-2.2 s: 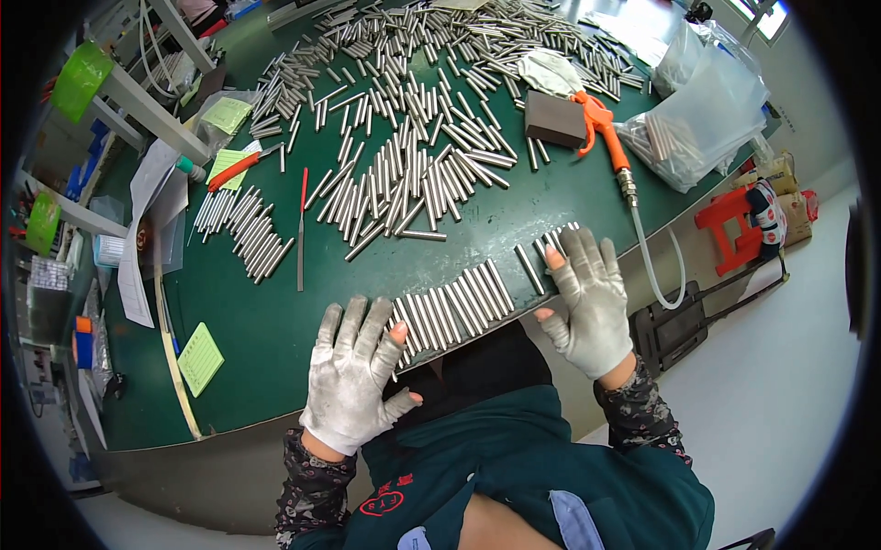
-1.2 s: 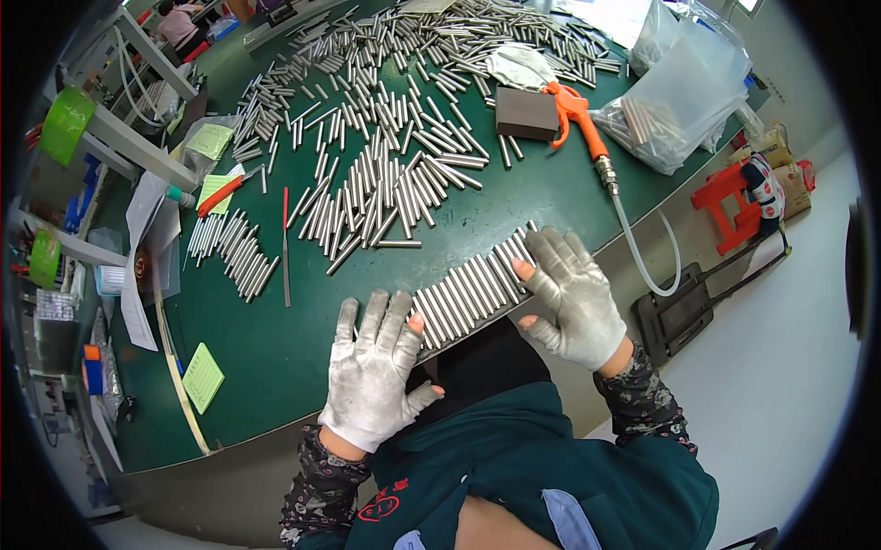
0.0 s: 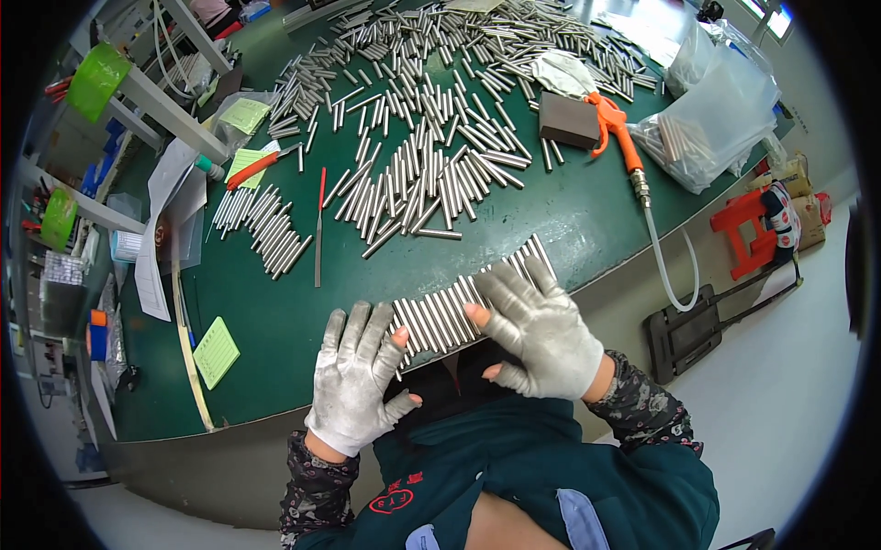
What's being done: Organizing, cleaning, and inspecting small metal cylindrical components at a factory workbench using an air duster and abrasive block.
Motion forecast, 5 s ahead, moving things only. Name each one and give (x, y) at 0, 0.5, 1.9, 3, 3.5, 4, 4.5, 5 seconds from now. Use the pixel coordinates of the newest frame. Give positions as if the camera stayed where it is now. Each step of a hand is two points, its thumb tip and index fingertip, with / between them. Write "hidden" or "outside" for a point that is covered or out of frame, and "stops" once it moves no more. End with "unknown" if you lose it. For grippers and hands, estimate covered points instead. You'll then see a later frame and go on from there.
bunch of small steel rods: (447, 315) (443, 319) (439, 347) (441, 362) (443, 360) (455, 367) (341, 413) (332, 424)
single steel rod: hidden hidden hidden (488, 310) (488, 310) (488, 310) (473, 359) (452, 360)
single steel rod: hidden hidden hidden hidden (383, 401) (383, 401) (383, 401) (430, 412)
left hand: (428, 398)/(408, 323) (401, 394)/(376, 350) (433, 411)/(470, 377) (469, 357)/(489, 338) (483, 367)/(493, 344) (483, 399)/(494, 364) (361, 446)/(370, 398) (358, 452)/(361, 404)
right hand: (488, 372)/(475, 300) (503, 308)/(494, 242) (451, 380)/(419, 342) (457, 417)/(417, 322) (487, 399)/(418, 296) (511, 374)/(443, 312) (493, 351)/(490, 351) (452, 408)/(454, 402)

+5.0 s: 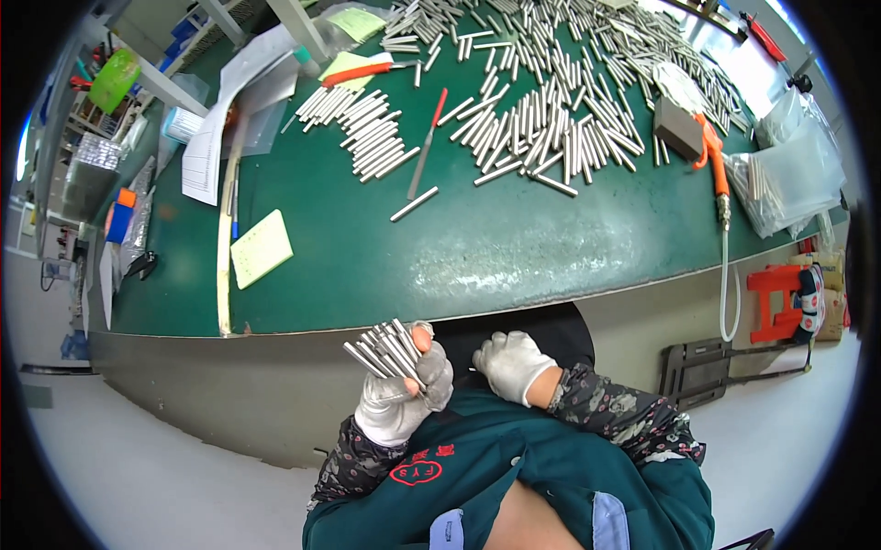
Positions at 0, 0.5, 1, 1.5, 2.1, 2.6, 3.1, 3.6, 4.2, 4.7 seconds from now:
bunch of small steel rods: (388, 353) (381, 348) (363, 335) (320, 228) (328, 244) (331, 243) (374, 229) (374, 224) (351, 229) (347, 226)
single steel rod: (414, 203) (414, 203) (414, 203) (414, 203) (414, 203) (414, 203) hidden hidden (415, 201) (459, 213)
single steel rod: (536, 313) (516, 308) (495, 303) (443, 236) (423, 263) (434, 254) hidden hidden hidden hidden
single steel rod: (475, 368) (478, 372) hidden hidden hidden (406, 241) (382, 202) hidden hidden hidden
left hand: (412, 391)/(425, 339) (403, 384)/(417, 333) (383, 371)/(397, 317) (345, 260)/(355, 210) (356, 268)/(358, 223) (359, 262)/(361, 220) (405, 257)/(405, 210) (406, 253)/(403, 216) (376, 252)/(382, 208) (374, 248)/(376, 206)
right hand: (487, 372)/(489, 367) (488, 378)/(492, 365) (510, 320)/(509, 303) (480, 233)/(471, 214) (434, 255)/(428, 244) (462, 250)/(459, 239) (403, 243)/(405, 231) (411, 229)/(392, 192) (435, 192)/(420, 178) (472, 205)/(467, 198)

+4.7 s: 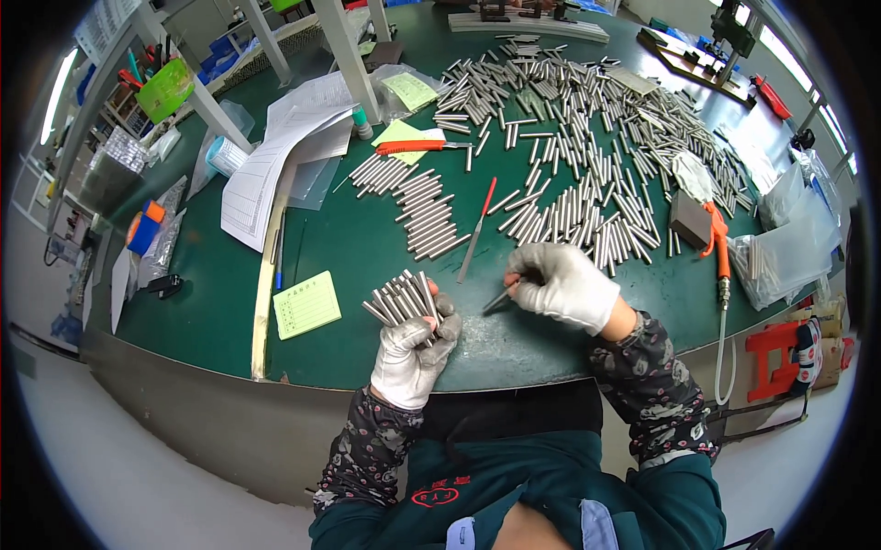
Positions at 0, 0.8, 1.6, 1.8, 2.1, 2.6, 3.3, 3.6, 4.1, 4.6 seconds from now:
bunch of small steel rods: (403, 302) (506, 274) hidden hidden hidden (511, 305) (502, 281) (499, 271) (514, 293) (514, 297)
left hand: (428, 326)/(430, 287) (526, 312)/(530, 278) (517, 343)/(533, 290) (515, 340)/(527, 291) (521, 324)/(527, 281) (534, 321)/(544, 286) (541, 327)/(551, 286) (531, 301)/(506, 249) (532, 323)/(520, 263) (530, 325)/(530, 275)
right hand: (514, 294)/(509, 286) (520, 277)/(519, 233) (509, 326)/(477, 266) (502, 334)/(473, 277) (503, 339)/(480, 254) (520, 333)/(500, 250) (515, 333)/(493, 261) (530, 296)/(523, 244) (532, 312)/(523, 274) (527, 318)/(521, 278)

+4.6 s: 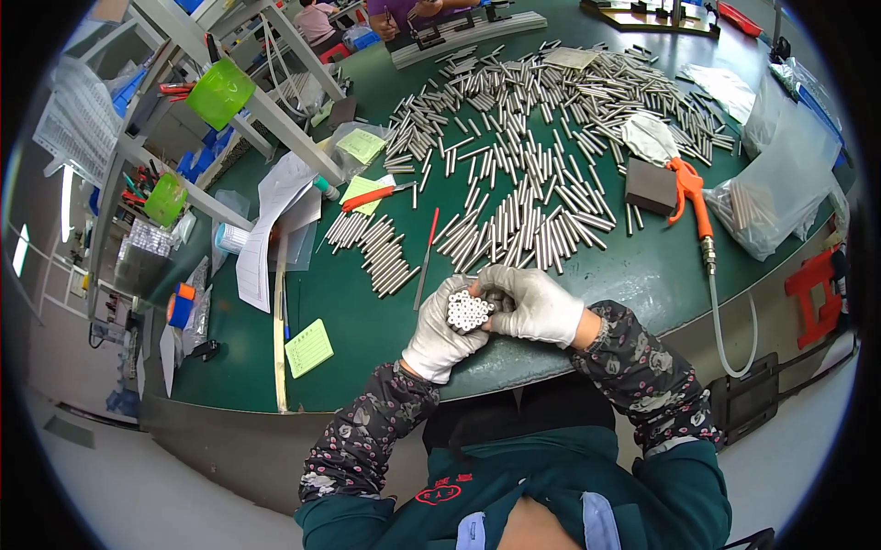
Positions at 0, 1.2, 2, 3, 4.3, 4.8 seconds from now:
bunch of small steel rods: (468, 311) (471, 309) (483, 301) (468, 331) (454, 305) (488, 314)
dark brown abrasive block: (650, 187) hidden (524, 249) (577, 254) stops
left hand: (492, 334)/(481, 288) (488, 325)/(475, 283) (504, 322)/(487, 274) (473, 317)/(489, 279) (490, 321)/(490, 276) (507, 333)/(492, 282)
right hand: (480, 329)/(470, 293) (612, 216)/(608, 171) (522, 297)/(510, 243) (468, 345)/(429, 280) (474, 350)/(438, 276) (566, 283)/(575, 215)

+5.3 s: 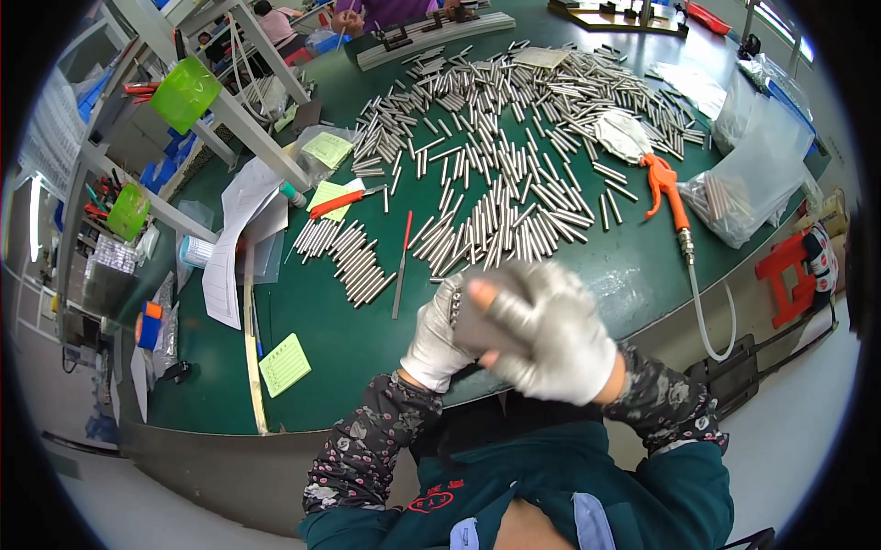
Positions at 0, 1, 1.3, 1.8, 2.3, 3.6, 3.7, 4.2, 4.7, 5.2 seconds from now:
bunch of small steel rods: (456, 308) (455, 306) (454, 305) (465, 320) (468, 321) (457, 440) (456, 438) (466, 436) (464, 438) (475, 427)
dark brown abrasive block: (490, 312) (483, 298) (487, 304) (504, 300) (498, 282) (610, 239) stops
left hand: (504, 333)/(475, 277) (500, 335)/(479, 281) (496, 329)/(477, 284) (500, 336)/(482, 285) (496, 341)/(481, 288) (480, 448)/(460, 423) (480, 446)/(460, 422) (487, 440)/(470, 421) (484, 441)/(476, 419) (504, 448)/(485, 401)
right hand: (503, 326)/(499, 258) (492, 314)/(493, 256) (494, 333)/(487, 276) (508, 331)/(504, 275) (491, 327)/(488, 270) (472, 423)/(464, 430) (468, 416)/(458, 425) (471, 419)/(458, 424) (471, 420)/(461, 431) (452, 451)/(464, 408)

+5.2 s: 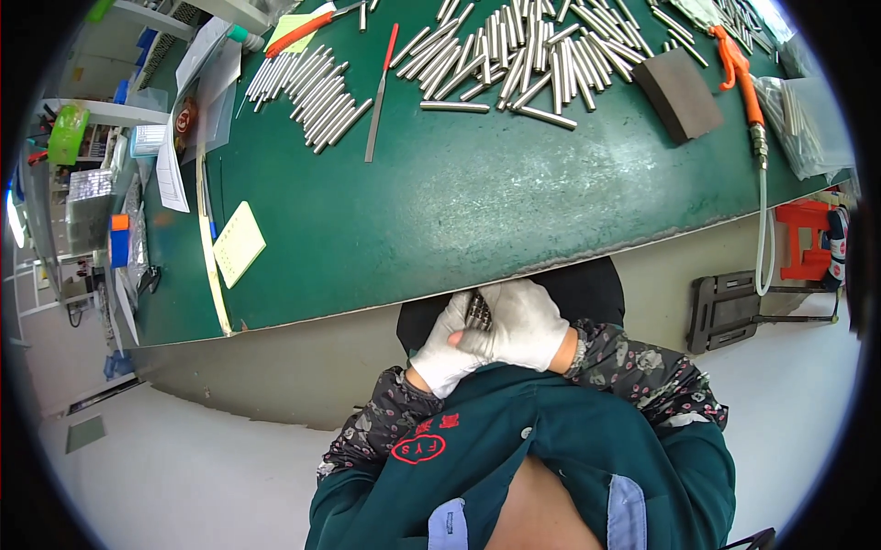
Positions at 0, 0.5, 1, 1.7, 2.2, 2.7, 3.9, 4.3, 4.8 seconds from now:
bunch of small steel rods: (478, 312) (516, 345) (558, 249) (466, 138) (496, 184) (489, 173) stops
left hand: (512, 343)/(491, 276) (528, 353)/(528, 295) (612, 375)/(455, 123) (478, 131)/(457, 48) (522, 212)/(513, 117) (517, 215)/(507, 113) (511, 204)/(494, 96) (514, 210)/(480, 79) (512, 208)/(479, 81)
right hand: (448, 347)/(465, 285) (506, 303)/(502, 299) (573, 154)/(547, 173) (527, 134)/(510, 120) (525, 206)/(515, 156) (515, 193)/(502, 148) (516, 175)/(507, 151) stops

